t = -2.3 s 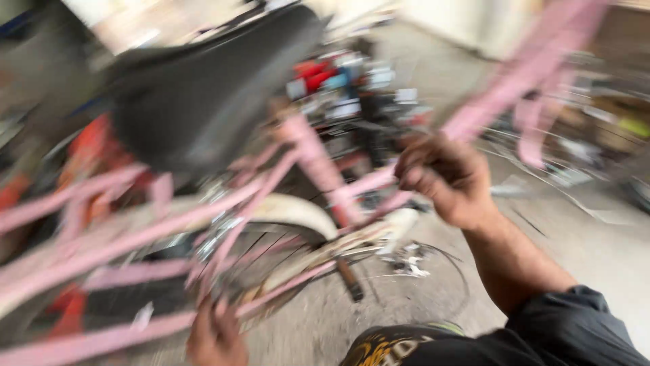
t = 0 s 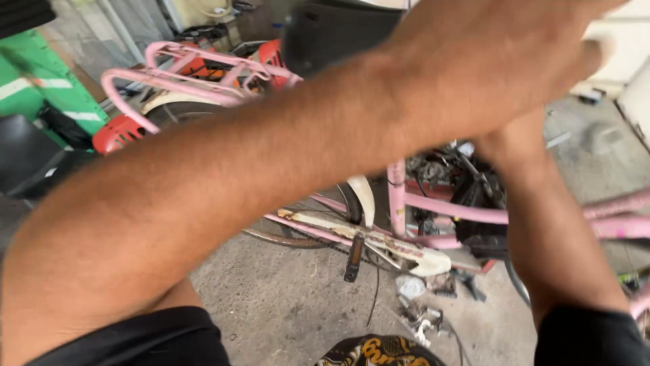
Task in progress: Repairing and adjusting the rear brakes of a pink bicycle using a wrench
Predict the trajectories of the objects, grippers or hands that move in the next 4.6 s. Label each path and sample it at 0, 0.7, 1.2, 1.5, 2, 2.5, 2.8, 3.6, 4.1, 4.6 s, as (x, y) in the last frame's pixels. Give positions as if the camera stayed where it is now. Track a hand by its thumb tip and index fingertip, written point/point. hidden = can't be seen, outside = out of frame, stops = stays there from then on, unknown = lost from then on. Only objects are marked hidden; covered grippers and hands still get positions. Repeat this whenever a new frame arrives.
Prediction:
small metal wrench: hidden (226, 139) (266, 180) (277, 181) (309, 126) (335, 126) (332, 132) (274, 145) hidden hidden
thin brake cable with black housing: hidden (314, 170) (335, 166) (346, 168) (373, 124) (396, 123) (395, 126) (365, 106) (333, 124) hidden
left hand: (574, 40)/(609, 11) (252, 159)/(271, 144) (291, 183)/(258, 171) (306, 185)/(307, 178) (319, 129)/(319, 123) (336, 123)/(339, 115) (319, 134)/(336, 114) (281, 156)/(289, 134) (264, 163)/(268, 148) (268, 168)/(272, 149)
right hand: (461, 98)/(471, 108) (372, 173)/(386, 157) (405, 176)/(392, 169) (378, 176)/(397, 163) (401, 157)/(420, 146) (425, 158)/(445, 152) (424, 157)/(445, 152) (412, 124)/(423, 125) (386, 137)/(392, 88) (358, 124)/(355, 134)

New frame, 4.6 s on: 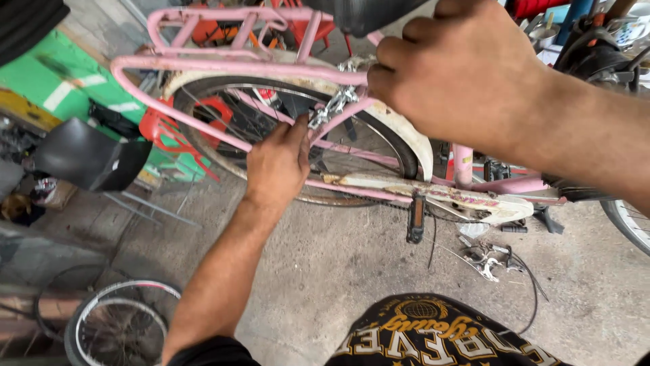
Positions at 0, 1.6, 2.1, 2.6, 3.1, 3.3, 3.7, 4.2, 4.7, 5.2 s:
small metal wrench: hidden hidden hidden (296, 108) (321, 93) (303, 104) (301, 97) (303, 103) (312, 91) (303, 86)
thin brake cable with black housing: hidden hidden (381, 64) (390, 56) (401, 52) (397, 48) (391, 54) (383, 57) (368, 55) (361, 34)
left hand: (305, 136)/(305, 114) (312, 125)/(309, 98) (325, 124)/(316, 122) (313, 112)/(323, 102) (332, 95)/(319, 91) (311, 107)/(315, 97) (312, 101)/(315, 95) (327, 99)/(330, 93) (334, 94)/(330, 93) (321, 98)/(323, 102)

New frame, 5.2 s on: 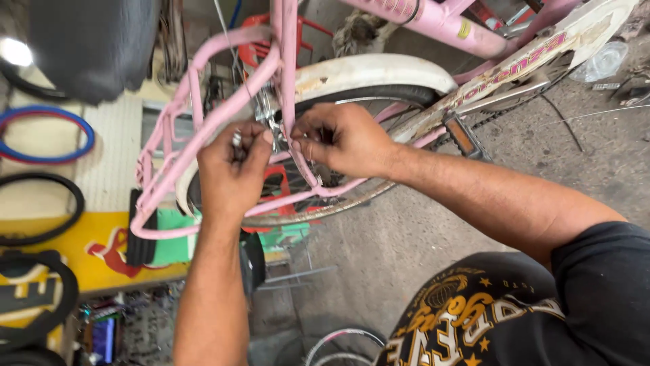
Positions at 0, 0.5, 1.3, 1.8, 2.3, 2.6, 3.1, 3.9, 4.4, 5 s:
small metal wrench: (237, 141) (245, 142) (249, 150) (248, 149) (252, 140) (256, 135) (256, 127) (249, 162) (255, 154) hidden
thin brake cable with black housing: (234, 56) (237, 51) (233, 59) (228, 48) (235, 53) (243, 64) (252, 65) (264, 50) (262, 53) (259, 58)
left hand: (261, 134)/(265, 136) (268, 129)/(270, 132) (267, 133)/(267, 138) (271, 136)/(269, 141) (268, 129)/(268, 134) (270, 121)/(268, 127) (274, 119)/(269, 127) (266, 148)/(266, 147) (251, 168)/(250, 155) (251, 154)/(251, 147)
right hand: (293, 146)/(294, 135) (293, 147)/(295, 138) (296, 145)/(297, 137) (292, 147)/(292, 139) (287, 156)/(294, 148) (282, 152)/(291, 147) (280, 147)/(290, 141) (282, 142)/(289, 134) (264, 144)/(269, 129) (255, 115)/(268, 123)

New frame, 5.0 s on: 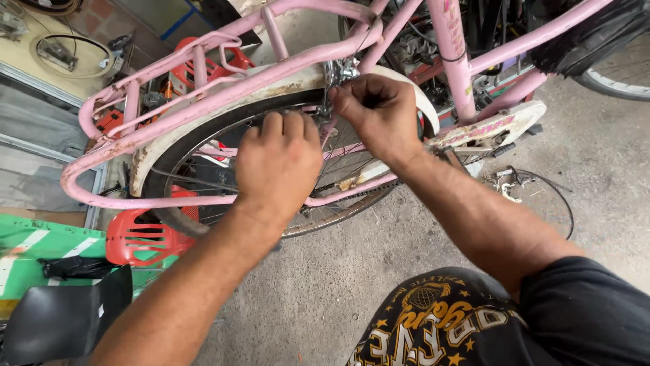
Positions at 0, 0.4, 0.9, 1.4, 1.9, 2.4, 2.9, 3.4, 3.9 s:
small metal wrench: hidden hidden hidden hidden (310, 123) (317, 137) (325, 151) (345, 124) (347, 127)
thin brake cable with black housing: (365, 38) (361, 36) (365, 36) (369, 39) (370, 34) (370, 30) (365, 31) (368, 34) (375, 8)
left hand: (303, 128)/(303, 122) (329, 157)/(333, 148) (301, 149)/(295, 139) (315, 135)/(313, 124) (298, 138)/(294, 126) (306, 140)/(304, 122) (324, 158)/(313, 148) (338, 127)/(323, 120) (333, 116)/(327, 114)
right hand: (323, 91)/(331, 103) (326, 107)/(335, 116) (326, 88)/(332, 101) (332, 90)/(342, 94) (343, 87)/(350, 90) (333, 88)/(339, 95) (323, 99)/(331, 97) (332, 92)/(339, 95) (333, 90)/(342, 92)

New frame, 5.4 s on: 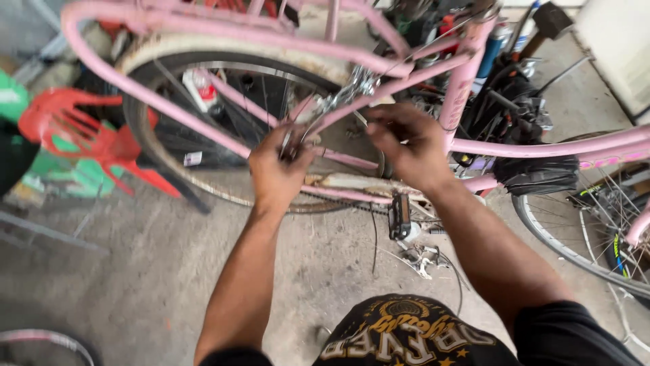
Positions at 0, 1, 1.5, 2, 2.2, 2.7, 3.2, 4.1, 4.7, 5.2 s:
small metal wrench: (287, 143) (265, 200) (280, 209) (287, 204) (287, 200) (311, 213) (382, 232) (402, 224) hidden hidden
thin brake cable with black housing: (401, 61) (390, 79) (395, 77) (398, 81) stops
left hand: (312, 145)/(301, 131) (282, 201)/(282, 197) (293, 216)/(297, 205) (299, 208)/(303, 199) (302, 199)/(298, 191) (321, 229)/(320, 216) (299, 138)/(292, 112) (323, 110)/(321, 89) (326, 111)/(318, 96) (326, 110)/(316, 93)
right hand: (370, 126)/(371, 114) (420, 85)/(434, 93) (417, 78)/(426, 80) (428, 79)/(448, 56) (368, 171)/(369, 161) (304, 219)/(306, 192) (386, 202)/(359, 206) (403, 208)/(383, 211) (327, 121)/(335, 123) (321, 116)/(324, 135)

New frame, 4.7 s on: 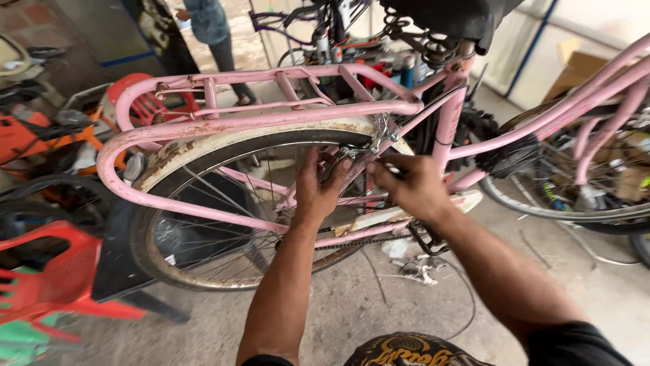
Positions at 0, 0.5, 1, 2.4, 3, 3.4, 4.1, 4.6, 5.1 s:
left hand: (350, 162)/(334, 152) (353, 161)/(335, 150) (354, 161)/(337, 154) (361, 159)/(346, 146) (363, 159)/(348, 143) (362, 159)/(352, 143) (363, 160)/(345, 149) stops
right hand: (369, 169)/(371, 169) (358, 168)/(365, 183) (378, 162)/(373, 144) (404, 145)/(416, 145) (402, 152)/(401, 141) (413, 181)/(397, 144) (383, 202)/(383, 204) (422, 152)/(440, 147) (418, 139)/(442, 149)

